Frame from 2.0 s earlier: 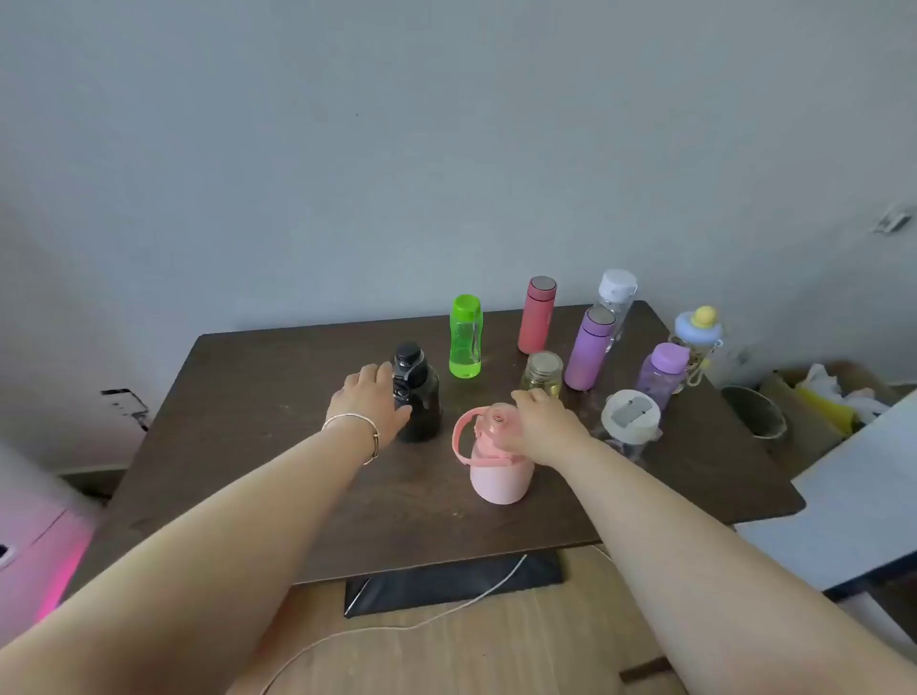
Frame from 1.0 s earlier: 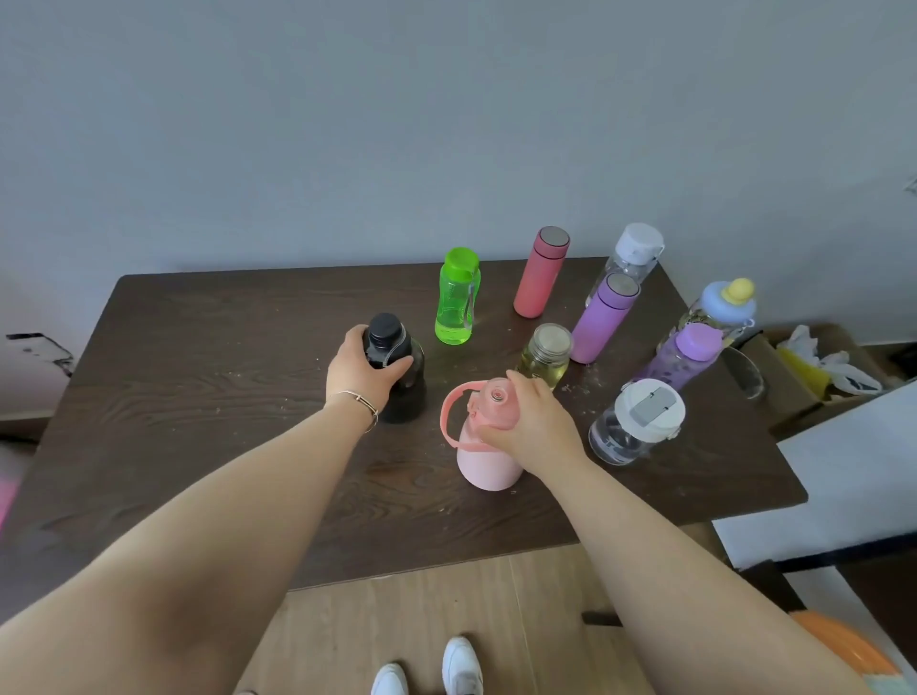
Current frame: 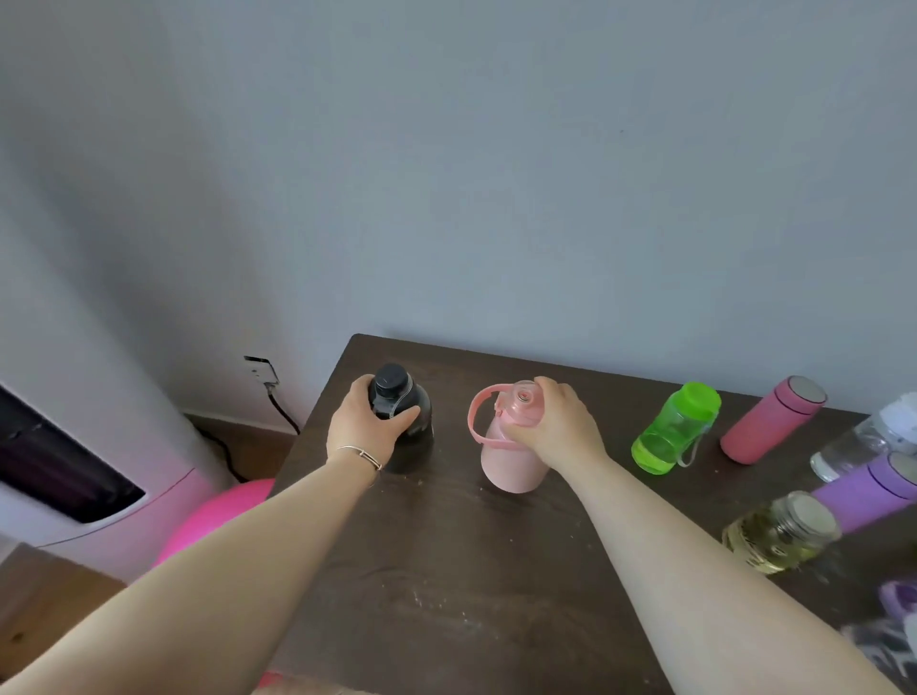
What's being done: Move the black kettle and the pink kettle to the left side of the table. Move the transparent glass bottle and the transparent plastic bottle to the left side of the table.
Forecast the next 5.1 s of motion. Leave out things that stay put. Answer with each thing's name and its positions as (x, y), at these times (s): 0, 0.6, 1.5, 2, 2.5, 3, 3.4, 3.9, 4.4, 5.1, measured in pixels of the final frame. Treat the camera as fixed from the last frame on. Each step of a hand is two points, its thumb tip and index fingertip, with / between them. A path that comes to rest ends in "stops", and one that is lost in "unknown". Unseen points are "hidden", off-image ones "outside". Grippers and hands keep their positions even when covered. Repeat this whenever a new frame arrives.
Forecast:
black water jug: (403, 420) (380, 353) (392, 336) stops
pink kettle with handle: (514, 440) (470, 380) (462, 354) stops
left hand: (415, 407)/(377, 379) (388, 343)/(365, 319) (399, 321)/(378, 301) (399, 322)/(377, 300) (398, 337)/(388, 289) (423, 379)/(426, 326) (520, 434)/(517, 376) (744, 555)/(745, 482) (825, 552)/(818, 483) (828, 553)/(811, 500)
right hand: (504, 421)/(530, 386) (457, 359)/(486, 343) (448, 335)/(475, 314) (446, 338)/(477, 315) (462, 345)/(479, 314) (511, 389)/(534, 346) (632, 456)/(662, 408) (892, 614)/outside outside (908, 626)/outside

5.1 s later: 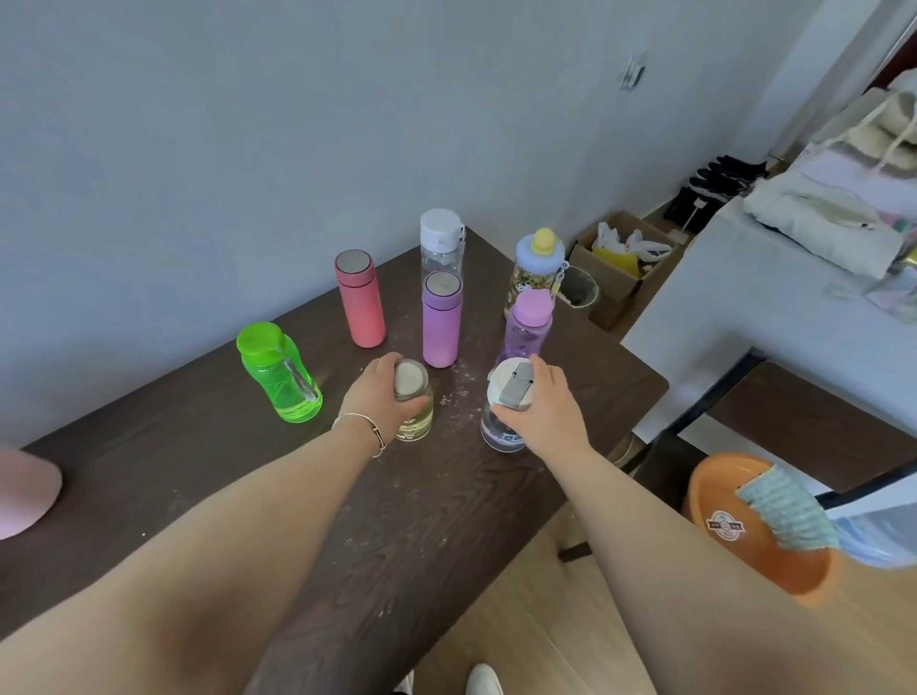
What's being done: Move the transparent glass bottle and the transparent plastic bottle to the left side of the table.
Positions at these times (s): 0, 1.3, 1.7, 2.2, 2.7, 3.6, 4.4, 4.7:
glass jar of yellow liquid: (413, 400) (109, 608) outside outside outside outside outside outside
wide clear bottle with white and grey lid: (509, 406) (255, 516) (55, 587) outside outside outside outside outside
left hand: (427, 397)/(402, 361) (94, 615)/(33, 601) outside outside outside outside outside outside
right hand: (490, 407)/(530, 356) (219, 543)/(243, 452) outside/(38, 503) outside outside outside outside (52, 600)/(36, 519)

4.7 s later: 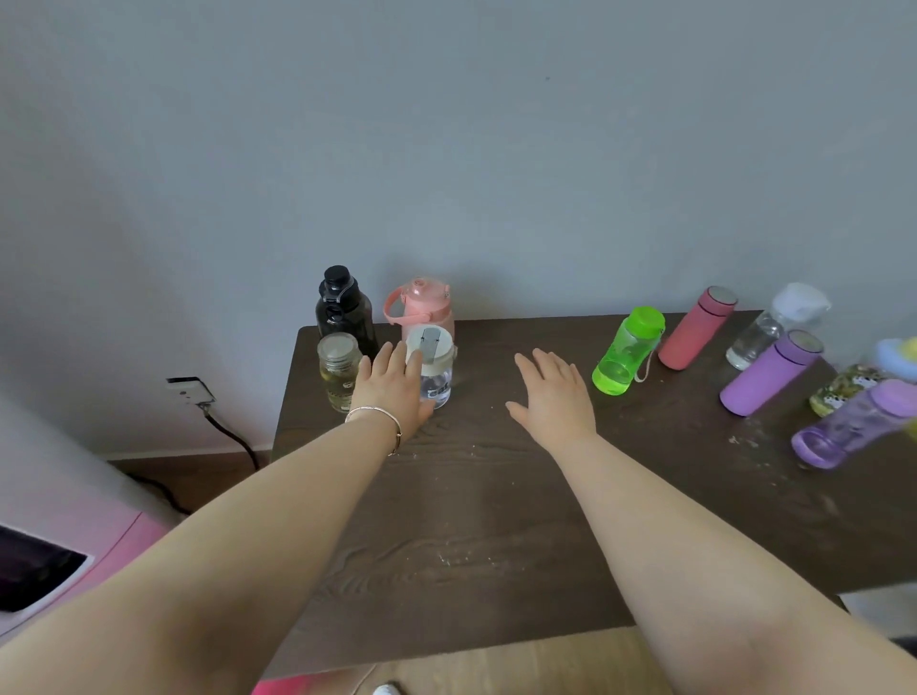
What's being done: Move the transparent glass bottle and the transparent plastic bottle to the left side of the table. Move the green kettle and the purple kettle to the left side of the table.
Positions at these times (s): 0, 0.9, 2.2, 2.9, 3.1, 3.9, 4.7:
green plastic bottle: (628, 351) (628, 351) (629, 347) (648, 357) (640, 373) (428, 417) (342, 419)
purple thermos: (769, 373) (769, 373) (767, 371) (767, 378) (765, 387) (573, 404) (433, 407)
left hand: (435, 394)/(415, 342) (666, 402)/(635, 350) (661, 348)/(623, 320) (685, 359)/(644, 327) (677, 374)/(634, 342) (466, 417)/(410, 390) (361, 419)/(318, 391)
right hand: (511, 402)/(523, 353) (765, 433)/(790, 388) (770, 360)/(815, 336) (774, 370)/(815, 337) (774, 382)/(811, 345) (575, 405)/(604, 351) (424, 408)/(450, 358)

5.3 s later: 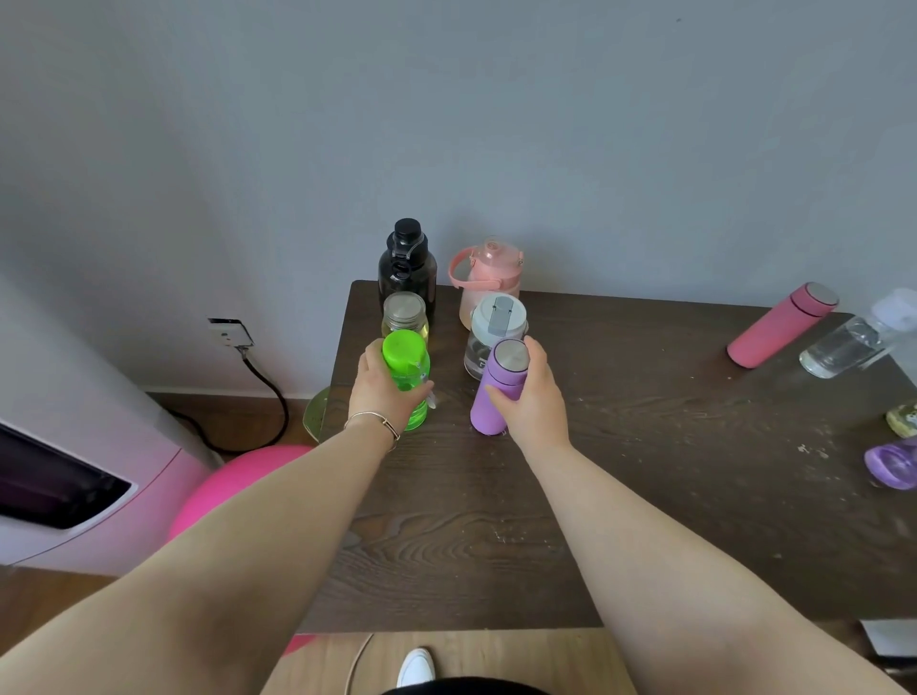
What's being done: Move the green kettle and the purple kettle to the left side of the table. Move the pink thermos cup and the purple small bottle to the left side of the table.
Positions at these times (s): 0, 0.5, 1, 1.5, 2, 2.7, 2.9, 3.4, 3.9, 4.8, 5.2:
pink thermos: (781, 325) (781, 325) (781, 325) (781, 325) (781, 325) (781, 325) (781, 325) (766, 326) (785, 343) (762, 406) (659, 440)
translucent purple bottle: (893, 464) (893, 464) (893, 464) (893, 464) (893, 464) (893, 464) (905, 449) (908, 447) (916, 442) (883, 452) (796, 464)
left hand: (431, 384)/(390, 345) (427, 394)/(371, 326) (525, 413)/(517, 338) (706, 442)/(709, 368) (869, 448)/(879, 375) (833, 356)/(819, 298) (824, 338)/(789, 288) (814, 327)/(782, 302) (832, 346)/(804, 315) (828, 424)/(788, 376) (719, 459)/(674, 413)
right hand: (489, 392)/(524, 341) (497, 411)/(541, 354) (596, 423)/(618, 370) (798, 468)/(836, 419) outside outside outside outside outside (916, 457)/outside (814, 469)/(897, 416)

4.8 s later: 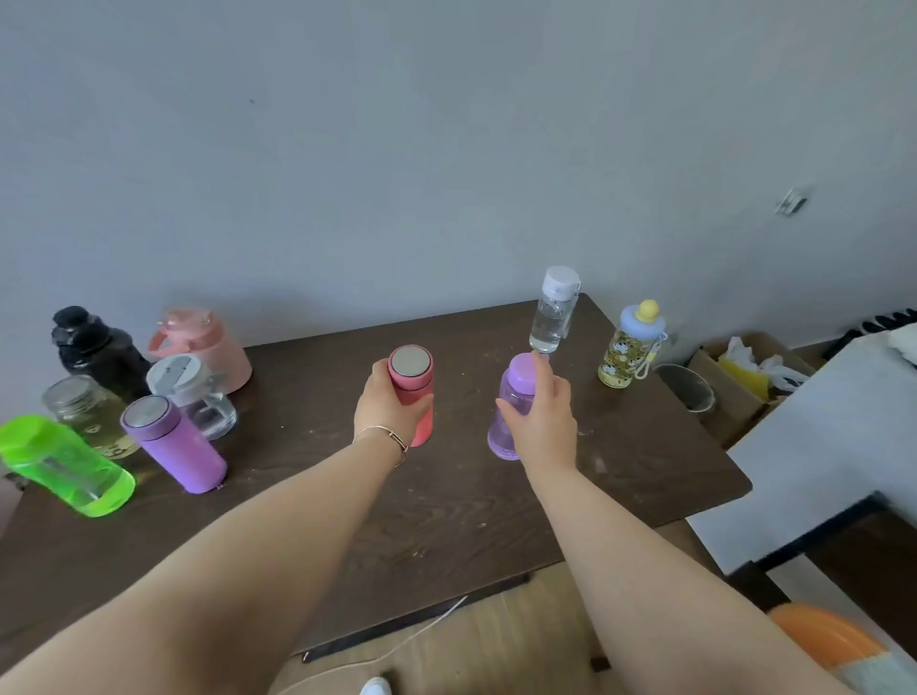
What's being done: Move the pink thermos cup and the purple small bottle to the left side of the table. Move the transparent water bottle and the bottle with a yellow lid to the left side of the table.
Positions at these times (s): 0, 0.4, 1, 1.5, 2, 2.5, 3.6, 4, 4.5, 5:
pink thermos: (414, 394) (313, 449) (114, 512) (46, 534) (52, 538) (68, 536) (60, 527) stops
translucent purple bottle: (514, 406) (418, 438) (233, 485) (165, 499) (174, 506) (181, 507) (183, 492) stops
left hand: (429, 395)/(398, 364) (322, 454)/(284, 423) (91, 519)/(49, 494) (12, 541)/outside (17, 550)/outside (26, 551)/outside (88, 490)/(72, 429) (307, 449)/(302, 391) (516, 407)/(501, 360) (570, 346)/(557, 305)
right hand: (500, 403)/(534, 358) (394, 439)/(441, 375) (175, 500)/(230, 432) (92, 524)/(145, 462) (98, 534)/(149, 469) (100, 533)/(154, 470) (210, 490)/(238, 432) (401, 453)/(429, 403) (618, 421)/(648, 378) (650, 373)/(681, 341)

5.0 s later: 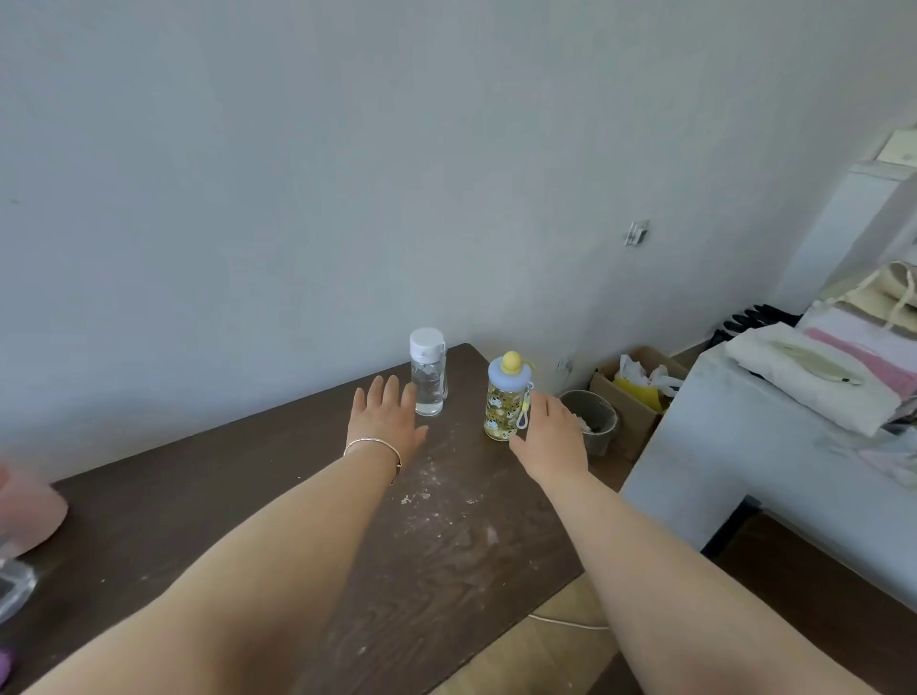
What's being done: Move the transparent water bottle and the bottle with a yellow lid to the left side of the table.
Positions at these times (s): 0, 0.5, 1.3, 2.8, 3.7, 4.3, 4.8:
slim clear bottle with white cap: (427, 373) (427, 373) (428, 373) outside outside outside outside
patterned bottle with blue and yellow lid: (507, 397) (507, 397) (506, 409) (266, 604) outside outside outside
left hand: (425, 422)/(407, 380) (435, 374)/(408, 337) (440, 375)/(412, 355) outside outside outside outside
right hand: (511, 435)/(535, 396) (491, 396)/(526, 360) (484, 394)/(524, 362) (173, 685)/(245, 570) outside outside outside

